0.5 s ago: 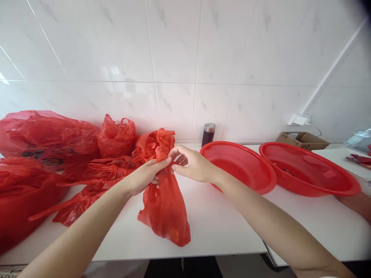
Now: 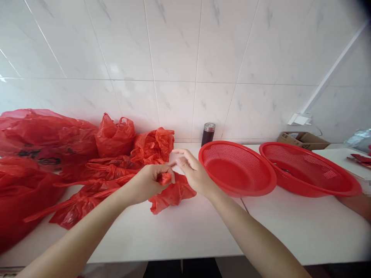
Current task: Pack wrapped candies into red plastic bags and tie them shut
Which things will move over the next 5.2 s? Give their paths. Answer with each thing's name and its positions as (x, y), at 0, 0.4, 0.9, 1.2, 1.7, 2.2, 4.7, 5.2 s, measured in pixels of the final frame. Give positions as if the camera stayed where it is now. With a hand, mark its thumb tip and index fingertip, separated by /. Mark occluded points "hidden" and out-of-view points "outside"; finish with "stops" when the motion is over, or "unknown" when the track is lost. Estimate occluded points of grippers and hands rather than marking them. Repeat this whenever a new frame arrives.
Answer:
red plastic bag: (171, 192) (177, 210) (177, 212) (178, 217) (178, 208) (174, 209) hidden hidden
left hand: (164, 185)/(171, 186) (167, 181)/(167, 187) (155, 198)/(159, 200) (166, 191)/(168, 197) (164, 191)/(162, 195) (149, 200)/(149, 205) unknown
right hand: (179, 162)/(173, 156) (181, 180)/(185, 191) (198, 191)/(198, 197) (187, 195)/(188, 200) (192, 190)/(194, 194) (199, 191)/(200, 193) unknown

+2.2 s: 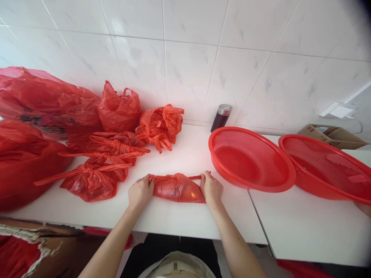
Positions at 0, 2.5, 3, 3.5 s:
red plastic bag: (177, 189) hidden hidden outside

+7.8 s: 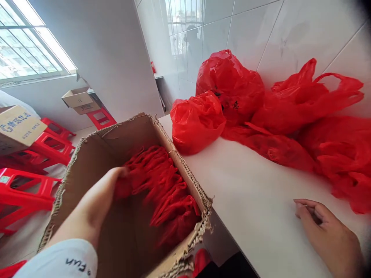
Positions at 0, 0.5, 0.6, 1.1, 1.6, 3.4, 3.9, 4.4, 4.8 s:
knotted red bag of candy: (166, 169) (133, 177) (137, 175) hidden hidden hidden hidden hidden hidden
knotted red bag of candy: (278, 149) (278, 149) (278, 149) (282, 148) (242, 142) hidden hidden hidden hidden

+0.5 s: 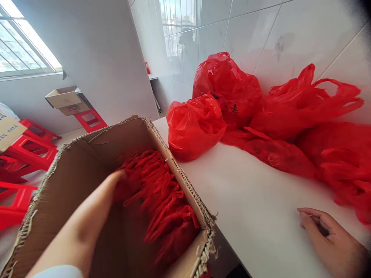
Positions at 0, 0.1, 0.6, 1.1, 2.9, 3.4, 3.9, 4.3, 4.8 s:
knotted red bag of candy: (281, 154) (281, 154) (283, 153) (244, 148) hidden hidden hidden hidden hidden

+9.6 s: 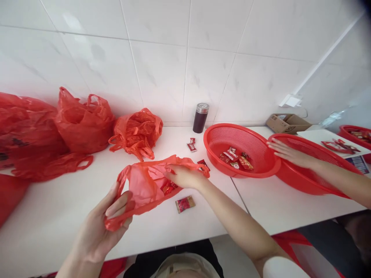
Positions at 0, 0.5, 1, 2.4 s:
red plastic bag: (154, 185) (131, 189) (150, 191) (140, 195)
handful of red wrapped candies: (169, 186) (165, 189) (160, 192) (139, 205)
left hand: (123, 187)/(114, 201) (95, 185)/(90, 187) (122, 182)/(109, 190) (108, 194)/(100, 201)
right hand: (165, 175)/(166, 175) (185, 205)/(183, 202) (190, 151)/(186, 148) (135, 186)/(145, 185)

